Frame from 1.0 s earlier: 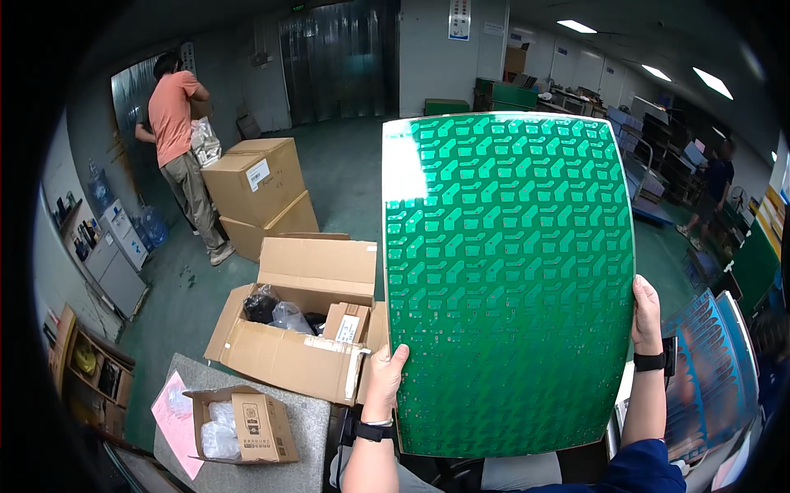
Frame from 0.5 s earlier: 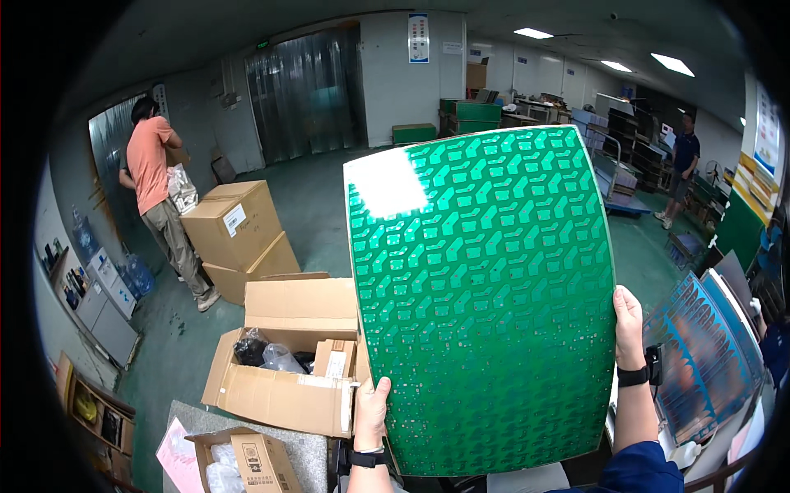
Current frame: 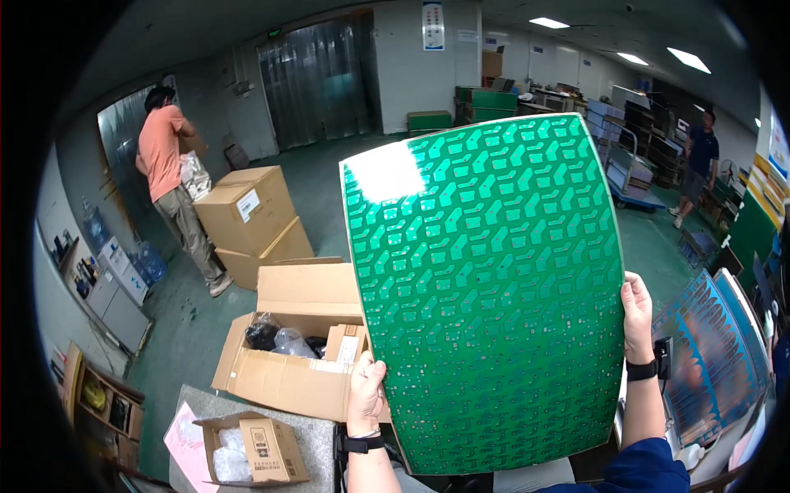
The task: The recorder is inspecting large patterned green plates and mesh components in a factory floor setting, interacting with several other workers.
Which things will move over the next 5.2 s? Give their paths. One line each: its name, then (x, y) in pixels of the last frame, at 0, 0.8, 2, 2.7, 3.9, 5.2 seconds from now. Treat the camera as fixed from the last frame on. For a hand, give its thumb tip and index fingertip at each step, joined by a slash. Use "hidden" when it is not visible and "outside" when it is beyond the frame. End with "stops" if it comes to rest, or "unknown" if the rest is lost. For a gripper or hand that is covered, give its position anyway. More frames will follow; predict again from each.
large green patterned circuit board: (491, 296) (487, 357) (472, 300) (473, 316) (468, 287) (472, 297)
left hand: (379, 360)/(382, 358) (379, 352)/(371, 336) (377, 350)/(392, 343) (375, 350)/(388, 342) (358, 353)/(371, 344) (366, 351)/(380, 347)
right hand: (626, 282)/(616, 277) (600, 284)/(574, 265) (616, 331)/(598, 320) (601, 334)/(589, 324) unknown

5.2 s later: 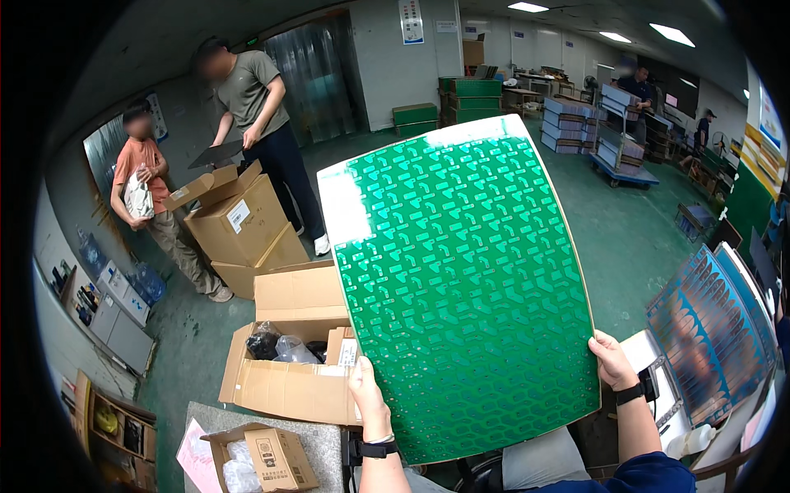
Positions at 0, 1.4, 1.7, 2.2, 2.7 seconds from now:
large green patterned circuit board: (464, 293) (414, 340) (400, 365) (415, 388) (417, 396)
left hand: (362, 356)/(376, 351) (327, 450)/(332, 422) (319, 484)/(327, 456) (369, 492)/(363, 474) outside/(379, 481)
right hand: (591, 340)/(579, 334) (554, 264)/(569, 273) (510, 255)/(526, 267) (511, 284)/(534, 290) (511, 298)/(532, 303)

